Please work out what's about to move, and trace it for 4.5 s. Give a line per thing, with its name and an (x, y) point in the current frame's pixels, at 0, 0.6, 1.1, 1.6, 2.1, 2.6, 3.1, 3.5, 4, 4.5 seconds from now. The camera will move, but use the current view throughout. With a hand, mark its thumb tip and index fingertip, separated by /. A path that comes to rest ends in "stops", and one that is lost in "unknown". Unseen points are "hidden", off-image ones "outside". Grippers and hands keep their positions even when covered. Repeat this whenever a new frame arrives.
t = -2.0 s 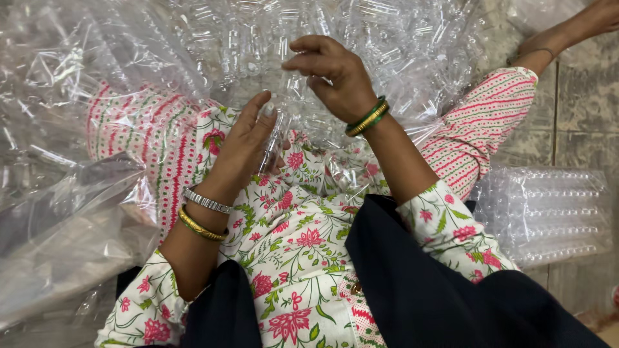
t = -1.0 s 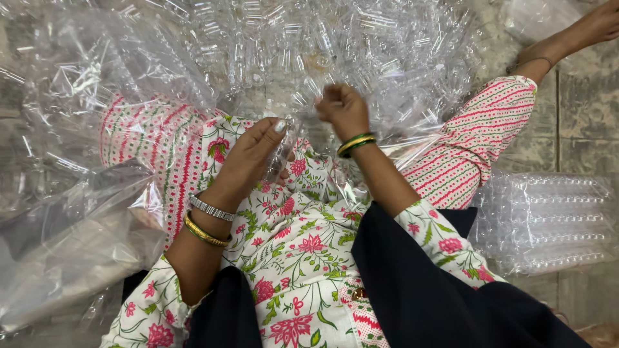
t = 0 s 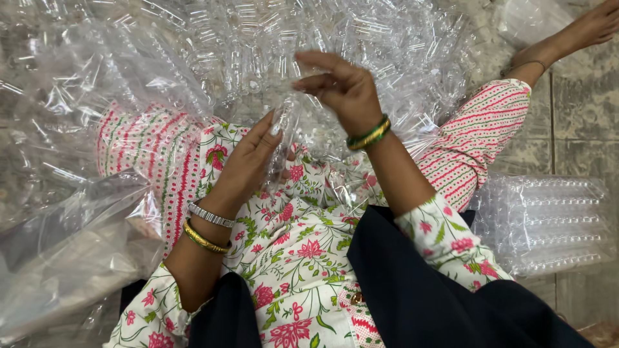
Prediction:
stack of small clear plastic cups: (281, 138) (280, 153) (285, 150) (289, 140) (289, 140) (296, 146) (307, 144) (308, 148) (301, 152) (302, 154)
left hand: (276, 134)/(279, 114) (277, 133)/(290, 131) (283, 138)/(289, 113) (282, 144)/(286, 115) (282, 142)/(284, 114) (290, 148)/(294, 120) (293, 153)/(300, 128) (320, 144)/(320, 100) (312, 129)/(322, 105) (303, 124)/(325, 116)
right hand: (323, 95)/(310, 70) (325, 103)/(318, 71) (354, 49)/(352, 36) (341, 56)/(334, 53) (322, 115)/(326, 103) (387, 76)/(383, 68) (399, 70)/(392, 59) (361, 90)/(355, 88) (361, 93)/(356, 93) (370, 98)/(362, 69)

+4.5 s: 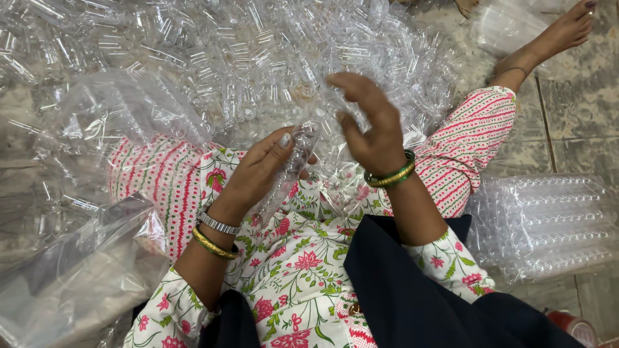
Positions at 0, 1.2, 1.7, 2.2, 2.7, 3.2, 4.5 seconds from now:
clear plastic bag of stacked cups: (133, 116) (141, 120) (127, 128) (136, 115) stops
left hand: (288, 141)/(310, 133) (122, 159)/(111, 147) (29, 229)/(36, 227) (248, 154)/(247, 142) (275, 138)/(274, 152) (260, 117)/(268, 124) (276, 107)/(269, 92)
right hand: (346, 114)/(334, 89) (212, 167)/(221, 150) (209, 184)/(187, 181) (324, 167)/(335, 149) (301, 141)/(297, 136) (309, 106)/(306, 89) (285, 100)/(278, 94)

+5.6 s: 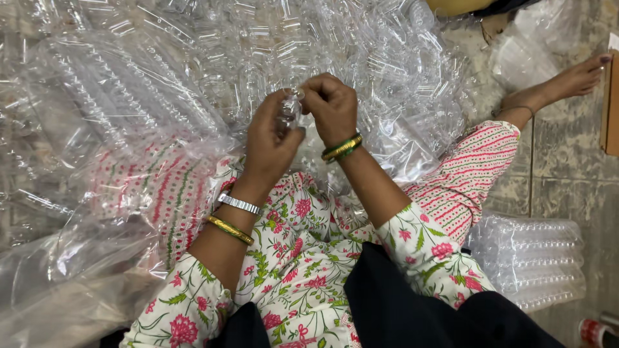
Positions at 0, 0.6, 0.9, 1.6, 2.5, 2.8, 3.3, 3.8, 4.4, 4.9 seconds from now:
stack of small clear plastic cups: (290, 108) (284, 116) (287, 117) (287, 135) (287, 120) (291, 139) (296, 133) (306, 135) (295, 147) (265, 152)
left hand: (298, 129)/(291, 93) (282, 100)/(281, 102) (280, 98)/(280, 93) (283, 103)/(289, 111) (275, 96)/(287, 101) (302, 110)/(299, 119) (296, 111)/(304, 108) (308, 133)/(313, 123) (299, 144)/(300, 148) (255, 146)/(258, 120)
right hand: (304, 90)/(301, 92) (304, 73)/(309, 62) (302, 80)/(294, 87) (324, 109)/(336, 80) (305, 123)/(309, 105) (326, 82)/(339, 55) (333, 126)/(321, 107) (336, 104)/(327, 107) (327, 99)/(333, 74) (284, 72)/(287, 71)

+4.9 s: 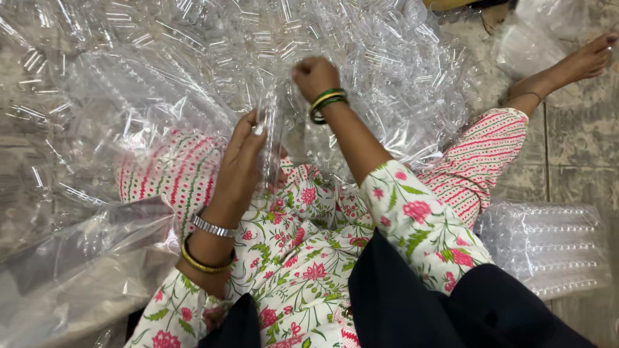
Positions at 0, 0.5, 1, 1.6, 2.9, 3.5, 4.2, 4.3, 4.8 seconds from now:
stack of small clear plastic cups: (270, 140) (286, 185) (294, 195) (292, 195) (276, 195) (285, 199) (289, 209) (296, 215) (299, 220)
left hand: (259, 133)/(263, 112) (274, 158)/(287, 155) (284, 171)/(297, 166) (298, 172)/(301, 161) (262, 160)/(272, 145) (284, 149)/(290, 131) (275, 140)/(278, 137) (305, 173)/(305, 158) (302, 183)/(301, 146)
right hand: (287, 70)/(290, 70) (311, 147)/(315, 113) (337, 166)/(330, 112) (322, 136)/(314, 131) (283, 104)/(283, 98) (330, 126)/(314, 108) (329, 151)/(316, 132) (338, 146)/(329, 118) (332, 114)/(325, 108)

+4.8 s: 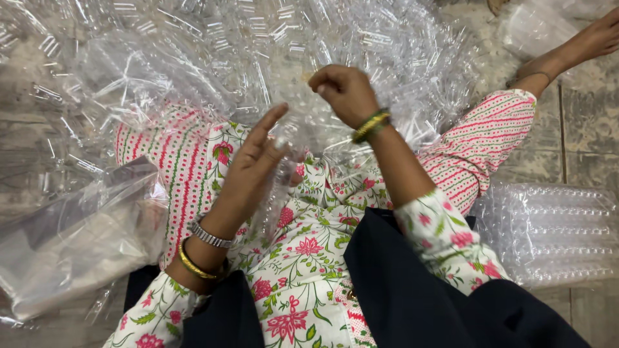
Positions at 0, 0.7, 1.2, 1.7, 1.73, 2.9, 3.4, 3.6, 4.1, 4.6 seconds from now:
clear plastic bag of stacked cups: (153, 82) (153, 82) (153, 82) (153, 82) (153, 82) (133, 86) (125, 89) (134, 88) (182, 62) (280, 26)
stack of small clear plastic cups: (277, 184) (265, 176) (282, 161) (295, 168) (298, 167) hidden hidden hidden hidden hidden
left hand: (278, 147)/(279, 112) (267, 137)/(277, 121) (289, 145)/(298, 125) (297, 202)/(274, 150) (294, 208)/(274, 156) (112, 122)/(107, 118) (165, 172)/(173, 156) (167, 189)/(151, 190) (186, 146)/(63, 20) outside
right hand: (318, 90)/(312, 84) (312, 98)/(309, 84) (308, 108)/(291, 99) (328, 132)/(299, 111) (332, 135)/(305, 113) (199, 144)/(196, 106) (159, 113)/(148, 95) (220, 118)/(204, 106) (226, 31)/(243, 30) outside

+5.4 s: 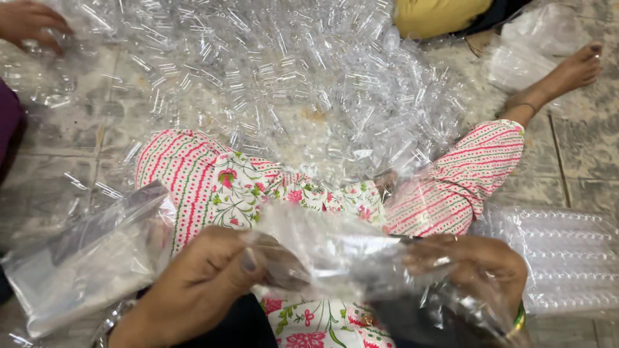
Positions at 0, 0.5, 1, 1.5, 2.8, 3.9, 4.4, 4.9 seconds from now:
clear plastic bag of stacked cups: (329, 251) (335, 238) (334, 224) (319, 210) (518, 219) (573, 263) (573, 263) hidden
left hand: (258, 245)/(295, 270) (269, 201)/(253, 209) (293, 239)/(307, 203) (296, 220)/(296, 182) (527, 222)/(526, 187) (262, 146)/(263, 136) (188, 153)/(179, 137) (205, 151)/(191, 130)
right hand: (462, 270)/(441, 259) (392, 218)/(385, 219) (381, 201)/(378, 205) (322, 227)/(306, 182) (550, 257)/(578, 250) (466, 124)/(463, 136) (373, 112)/(369, 106) unknown

